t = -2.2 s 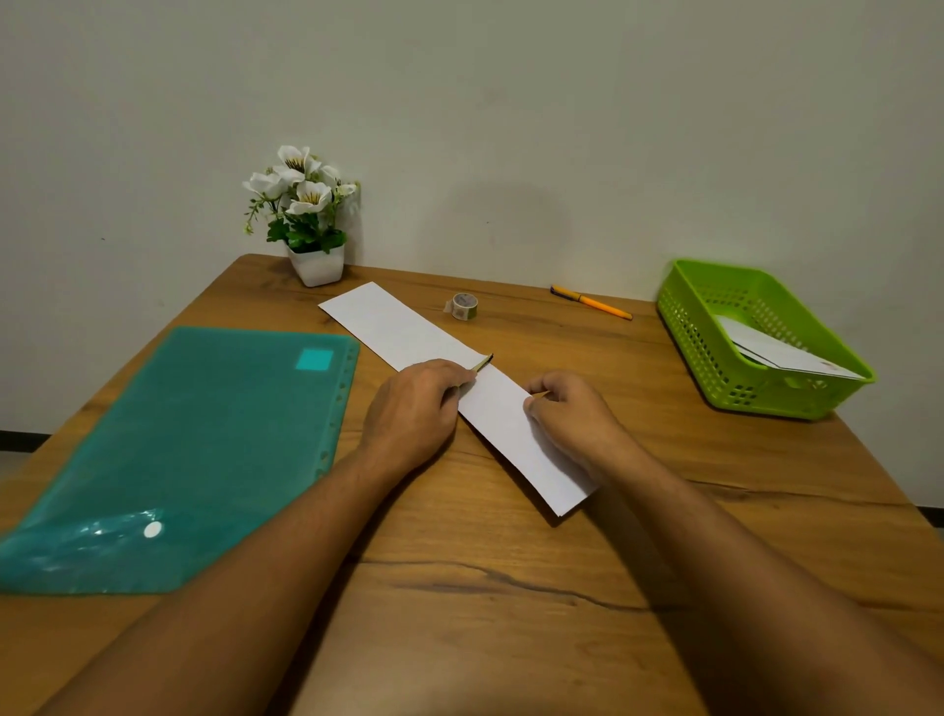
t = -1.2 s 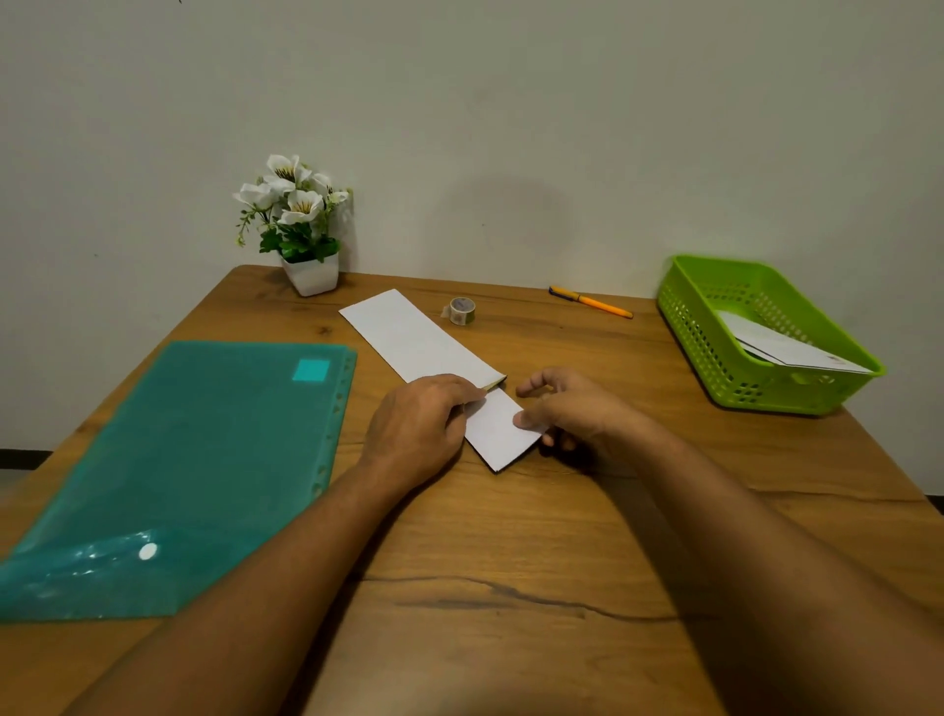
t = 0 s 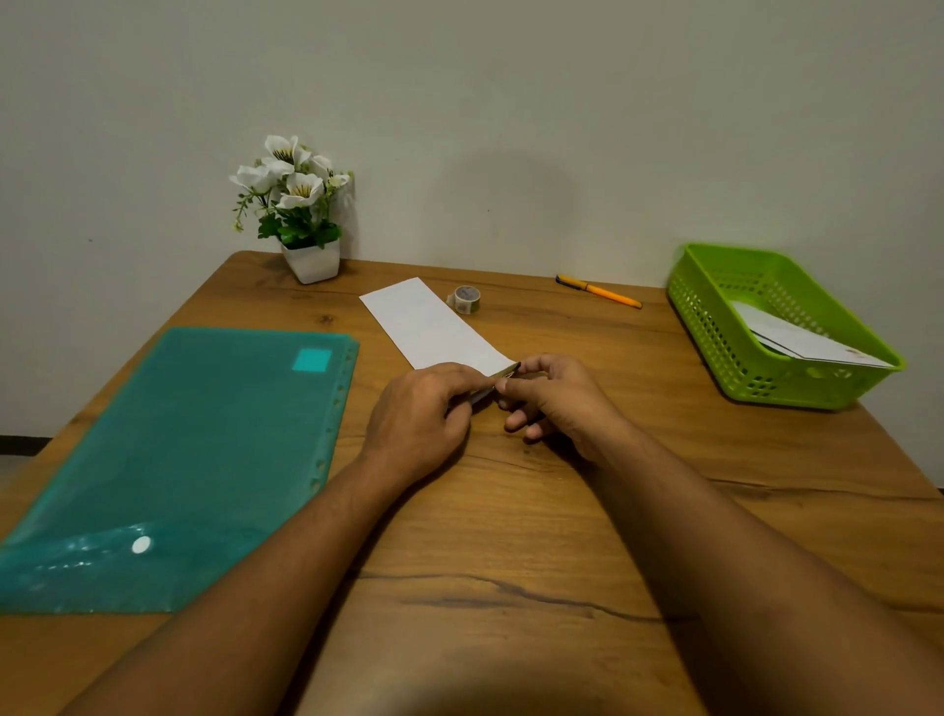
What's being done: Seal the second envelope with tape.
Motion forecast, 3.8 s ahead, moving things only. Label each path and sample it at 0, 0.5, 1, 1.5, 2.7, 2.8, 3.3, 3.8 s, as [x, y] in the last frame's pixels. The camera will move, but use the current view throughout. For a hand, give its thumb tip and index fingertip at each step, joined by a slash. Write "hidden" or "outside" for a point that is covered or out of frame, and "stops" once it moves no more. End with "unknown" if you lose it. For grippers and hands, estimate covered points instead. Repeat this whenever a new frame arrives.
white envelope: [432, 334] [436, 340] [513, 274] [567, 150] [523, 317] [517, 322] [528, 318] [547, 392]
left hand: [464, 395]/[488, 370] [480, 382]/[491, 344] [509, 233]/[522, 162] outside [525, 175]/[530, 176] [517, 169]/[525, 171] [471, 164]/[479, 163] [440, 324]/[396, 372]
right hand: [498, 385]/[508, 374] [523, 388]/[507, 385] [540, 201]/[526, 211] [619, 38]/outside [535, 177]/[531, 183] [546, 176]/[542, 185] [559, 215]/[564, 194] [511, 306]/[505, 312]

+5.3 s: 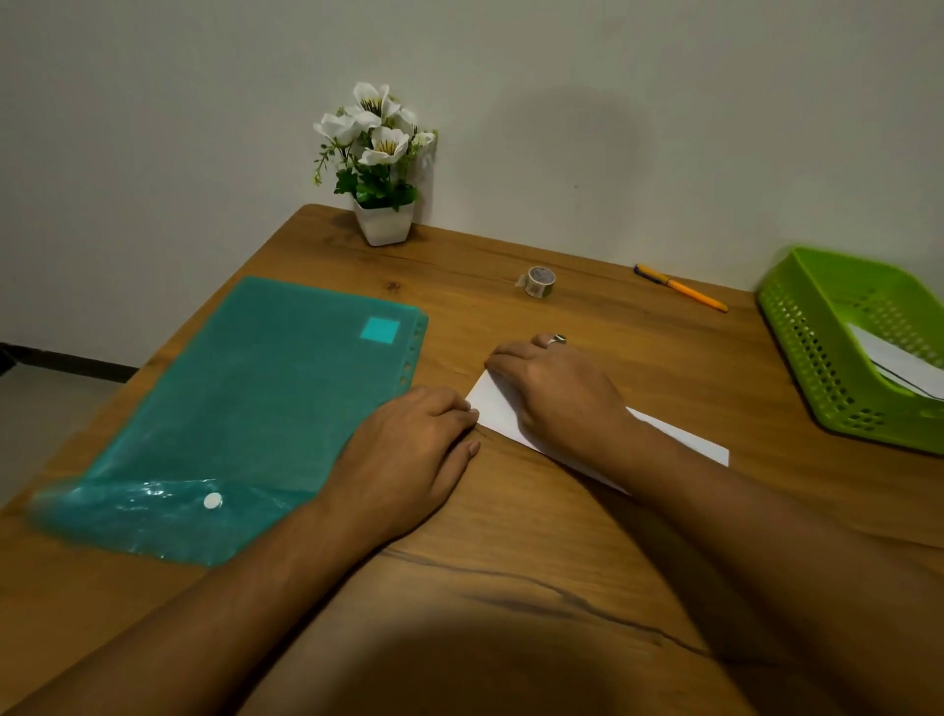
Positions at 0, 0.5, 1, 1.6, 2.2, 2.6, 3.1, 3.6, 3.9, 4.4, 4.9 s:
white envelope: [605, 431] [611, 423] [609, 426] [551, 367] [562, 385] [566, 394] stops
small roll of printed tape: [540, 281] [540, 281] [540, 281] [540, 281] [540, 281] [540, 281] [550, 283] [569, 318] [572, 364] [586, 386] [587, 390]
left hand: [474, 438]/[474, 416] [477, 437]/[478, 415] [476, 440]/[478, 419] [475, 441]/[472, 420] [525, 389]/[524, 345] [545, 390]/[525, 340] [564, 297]/[548, 271] [594, 316]/[562, 324] [583, 368]/[577, 362] [592, 399]/[591, 388] [596, 405]/[593, 394]
right hand: [518, 385]/[488, 360] [505, 399]/[481, 378] [484, 411]/[472, 399] [528, 407]/[530, 373] [535, 400]/[543, 362] [615, 389]/[643, 349] [614, 387]/[643, 347] [617, 387]/[644, 348] [619, 390]/[639, 359] [607, 388]/[601, 384] [604, 394]/[593, 384]

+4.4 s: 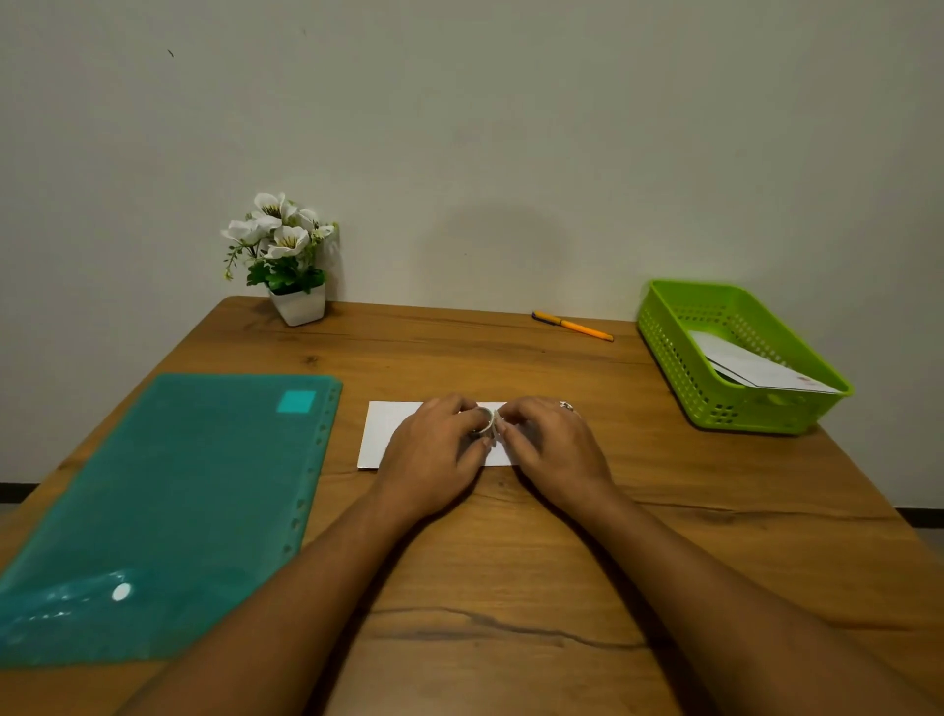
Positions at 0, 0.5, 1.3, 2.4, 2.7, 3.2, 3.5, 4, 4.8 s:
small roll of printed tape: [484, 422] [484, 426] [483, 427] [470, 337] stops
stamp-like piece of tape: hidden hidden hidden [534, 405] [538, 401] [553, 395] [534, 407] stops
left hand: [490, 433]/[490, 423] [492, 437]/[492, 429] [491, 431]/[489, 424] [480, 342]/[470, 322] [487, 341]/[470, 311] [517, 415]/[511, 398] stops
right hand: [501, 421]/[498, 418] [500, 427]/[491, 420] [501, 428]/[501, 432] [539, 407]/[536, 412] [540, 405]/[538, 410] [556, 390]/[559, 406] [533, 401]/[552, 399] [533, 406]/[552, 404] [531, 396]/[579, 396]

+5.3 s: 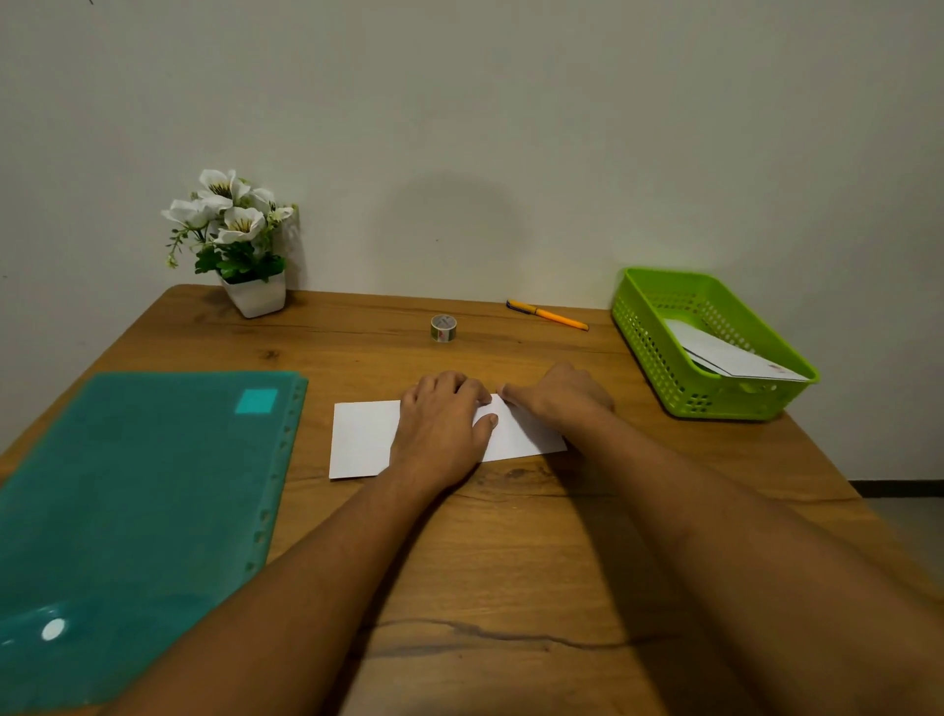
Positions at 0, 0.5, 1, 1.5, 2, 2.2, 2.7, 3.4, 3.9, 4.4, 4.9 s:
white envelope: [445, 431] [445, 431] [445, 431] [444, 429] [457, 442] [457, 423] [477, 393] [518, 346] [730, 314] [750, 344] [742, 348]
stamp-like piece of tape: [510, 397] [513, 400] [513, 400] [513, 400] [536, 409] [547, 395] [567, 376] [613, 337] [822, 350] [805, 367] [793, 366]
left hand: [493, 409]/[486, 389] [493, 408]/[487, 389] [493, 408]/[487, 389] [411, 427]/[393, 367] [393, 425]/[394, 409] [377, 390]/[375, 360] [372, 396]/[379, 386] [402, 350]/[400, 352] [636, 278]/[620, 275] [734, 414]/[730, 366] [722, 425]/[721, 362]
right hand: [501, 385]/[558, 379] [532, 387]/[558, 388] [543, 384]/[559, 385] [513, 433]/[545, 394] [541, 431]/[563, 393] [566, 413]/[566, 408] [583, 394]/[589, 389] [620, 397]/[626, 403] [796, 404]/[799, 406] [763, 387]/[765, 393] [751, 366]/[744, 396]

